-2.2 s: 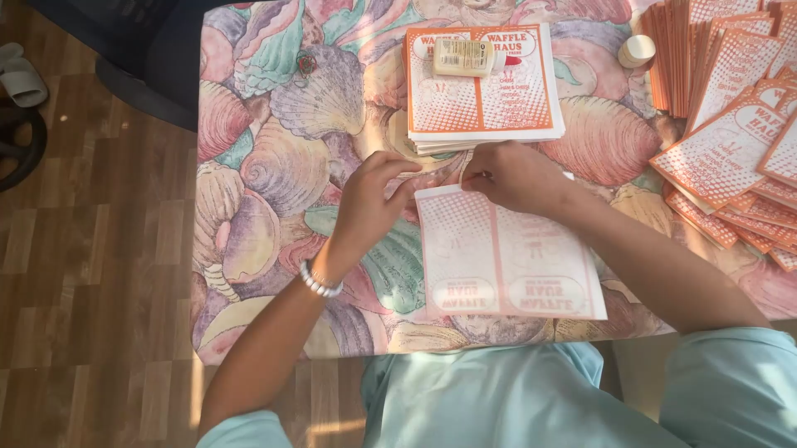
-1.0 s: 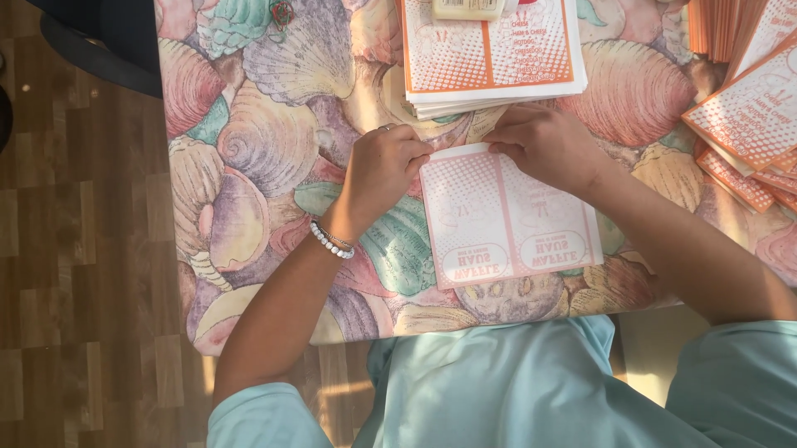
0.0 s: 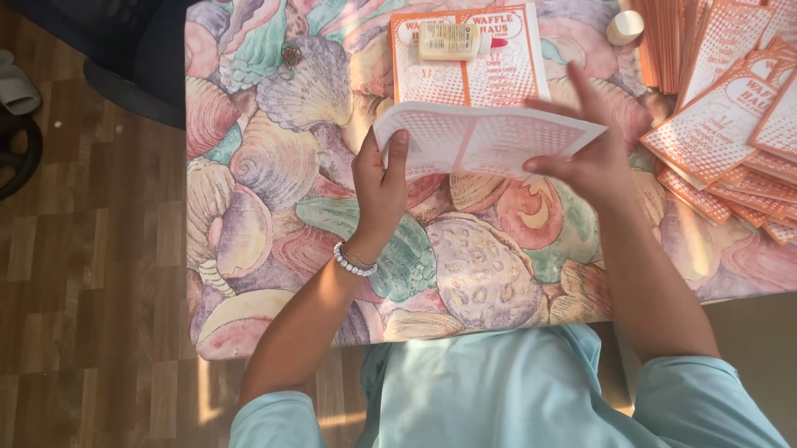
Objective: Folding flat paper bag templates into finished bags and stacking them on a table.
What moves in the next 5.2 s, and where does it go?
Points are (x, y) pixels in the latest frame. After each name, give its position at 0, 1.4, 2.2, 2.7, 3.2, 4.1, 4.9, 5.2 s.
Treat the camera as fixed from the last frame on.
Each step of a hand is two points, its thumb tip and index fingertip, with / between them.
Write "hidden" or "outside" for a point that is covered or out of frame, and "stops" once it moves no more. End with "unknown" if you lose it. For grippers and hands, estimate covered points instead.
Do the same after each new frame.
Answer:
orange and white Waffle Haus paper bag template: (471, 141) (475, 136) (465, 140) (484, 229) (472, 225) (471, 221) stops
left hand: (401, 134)/(408, 127) (390, 149)/(403, 148) (389, 146)/(401, 155) (395, 190)/(385, 168) (411, 170)/(414, 167) (411, 169)/(410, 172) (407, 176)/(419, 175) (414, 168)/(413, 173)
right hand: (529, 171)/(574, 65) (518, 150)/(531, 131) (451, 110)/(459, 82) (461, 149)/(462, 147) (451, 167)/(448, 161) (469, 163)/(466, 162) (473, 175)/(465, 174) (473, 176)/(466, 174)

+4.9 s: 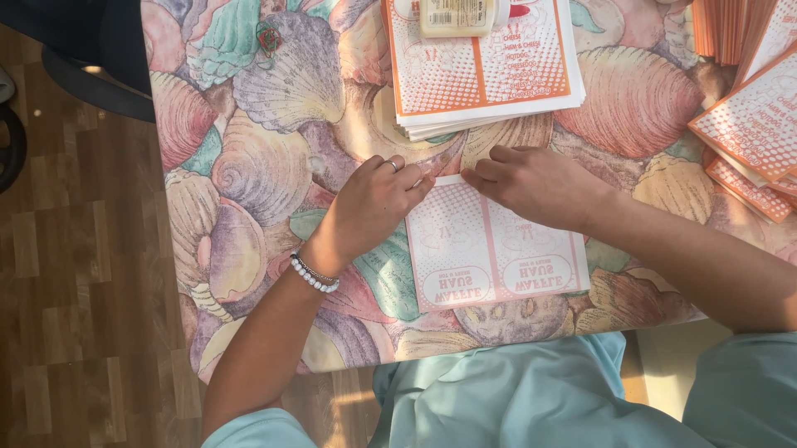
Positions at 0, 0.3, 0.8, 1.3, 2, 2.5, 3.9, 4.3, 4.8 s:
left hand: (414, 187)/(428, 184) (422, 180)/(421, 184) (419, 184)/(429, 185) (434, 179)/(423, 184) (435, 210)/(443, 182) (431, 212)/(454, 182) (462, 207)/(474, 181) (465, 197)/(494, 175) (468, 198)/(498, 176)
right hand: (491, 183)/(482, 180) (492, 184)/(484, 181) (491, 185)/(471, 178) (491, 186)/(458, 182) (493, 189)/(471, 183) (492, 190)/(483, 183) (553, 182)/(543, 177) (555, 181)/(535, 172) (554, 176)/(538, 171)

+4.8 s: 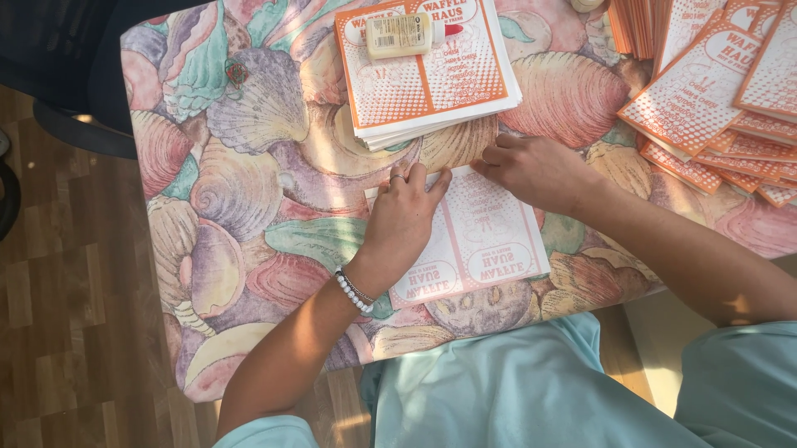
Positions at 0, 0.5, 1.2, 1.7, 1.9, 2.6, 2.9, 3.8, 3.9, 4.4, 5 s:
orange and white Waffle Haus paper bag template: (456, 231) (455, 236) (449, 242) (456, 234) (458, 231) (468, 156) (472, 156) (471, 250) (460, 256) stops
left hand: (421, 195)/(446, 173) (423, 200)/(444, 176) (387, 214)/(405, 189) (463, 201)/(445, 168) (462, 203)/(454, 162) (409, 174)/(408, 171) (412, 174)/(420, 172) (374, 225)/(378, 204) (364, 218)/(369, 208) (400, 238)/(383, 210) (403, 236)/(380, 204)
right hand: (499, 170)/(485, 167) (503, 169)/(490, 171) (433, 190)/(435, 192) (509, 169)/(499, 168) (517, 163)/(503, 157) (603, 144)/(528, 100) (572, 134)/(604, 64) (392, 166)/(388, 160) (393, 184)/(387, 177) (386, 195)/(385, 184) (387, 192)/(386, 183)

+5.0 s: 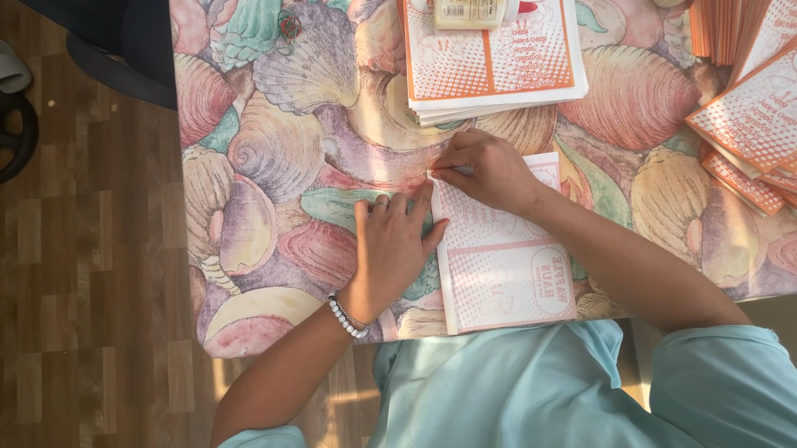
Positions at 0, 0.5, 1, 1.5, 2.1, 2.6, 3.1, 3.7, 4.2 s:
left hand: (448, 220)/(428, 184) (446, 223)/(419, 183) (449, 221)/(428, 188) (446, 219)/(426, 182) (445, 221)/(425, 178) (445, 219)/(425, 177) (448, 223)/(456, 180) (450, 220)/(459, 178) (451, 219)/(469, 176)
right hand: (435, 173)/(435, 163) (437, 177)/(436, 170) (456, 186)/(457, 187) (455, 188)/(459, 189) (455, 185)/(457, 184) (451, 188)/(456, 186) (477, 187)/(469, 184) (555, 171)/(549, 174) (552, 182)/(561, 189)

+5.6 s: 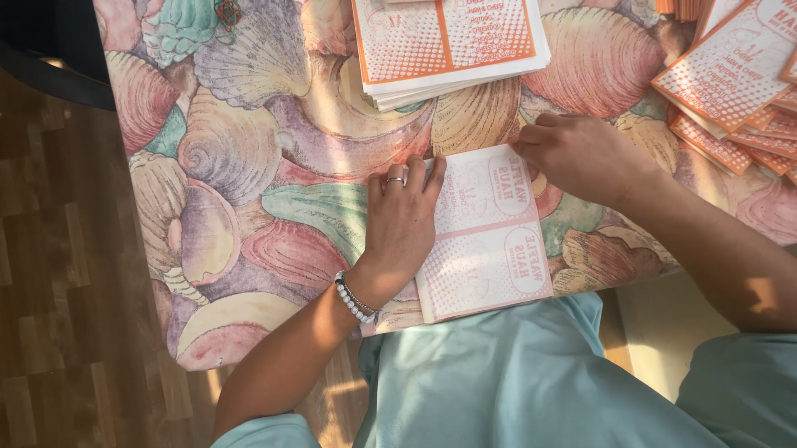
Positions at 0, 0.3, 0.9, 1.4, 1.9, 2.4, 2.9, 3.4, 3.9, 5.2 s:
orange and white Waffle Haus paper bag template: (477, 229) (478, 232) (476, 235) (477, 234) (491, 182) (515, 136) (486, 167) (507, 168) (492, 192) (478, 173)
left hand: (420, 194)/(440, 158) (422, 193)/(437, 162) (411, 192)/(422, 168) (432, 179)/(423, 150) (444, 133)/(423, 129) (436, 146)/(436, 136) (407, 126)/(416, 118) (422, 124)/(423, 102) (445, 149)/(437, 110) (439, 152)/(426, 125)
right hand: (529, 156)/(536, 156) (495, 158)/(490, 164) (475, 168)/(473, 172) (517, 158)/(514, 160) (518, 180)/(523, 114) (538, 127)/(557, 104) (542, 145)/(539, 135) (589, 123)/(582, 96) (576, 119)/(551, 110) (481, 142)/(493, 57)

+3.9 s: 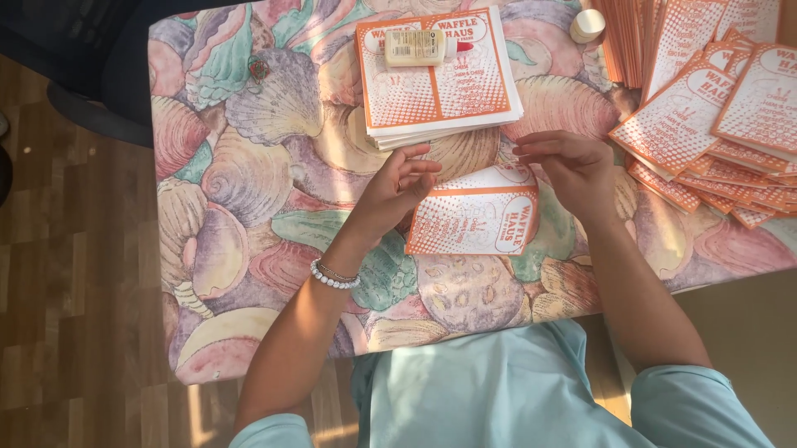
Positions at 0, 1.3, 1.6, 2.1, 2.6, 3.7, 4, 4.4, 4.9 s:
orange and white Waffle Haus paper bag template: (473, 217) (460, 198) (478, 202) (474, 217) (466, 215) (446, 168) (450, 175) (463, 163) (458, 173)
left hand: (433, 178)/(427, 149) (427, 180)/(416, 157) (431, 191)/(425, 171) (437, 203)/(429, 168) (433, 191)/(435, 176) (436, 129)/(441, 128) (426, 129)/(431, 125) (439, 135)/(440, 131) (434, 135)/(436, 132)
right hand: (544, 159)/(521, 151) (463, 173)/(471, 107) (470, 174)/(475, 165) (488, 175)/(501, 161) (477, 186)/(497, 173) (485, 177)/(493, 165) (503, 175)/(514, 138) (513, 157)/(523, 151) (522, 155)/(526, 147)

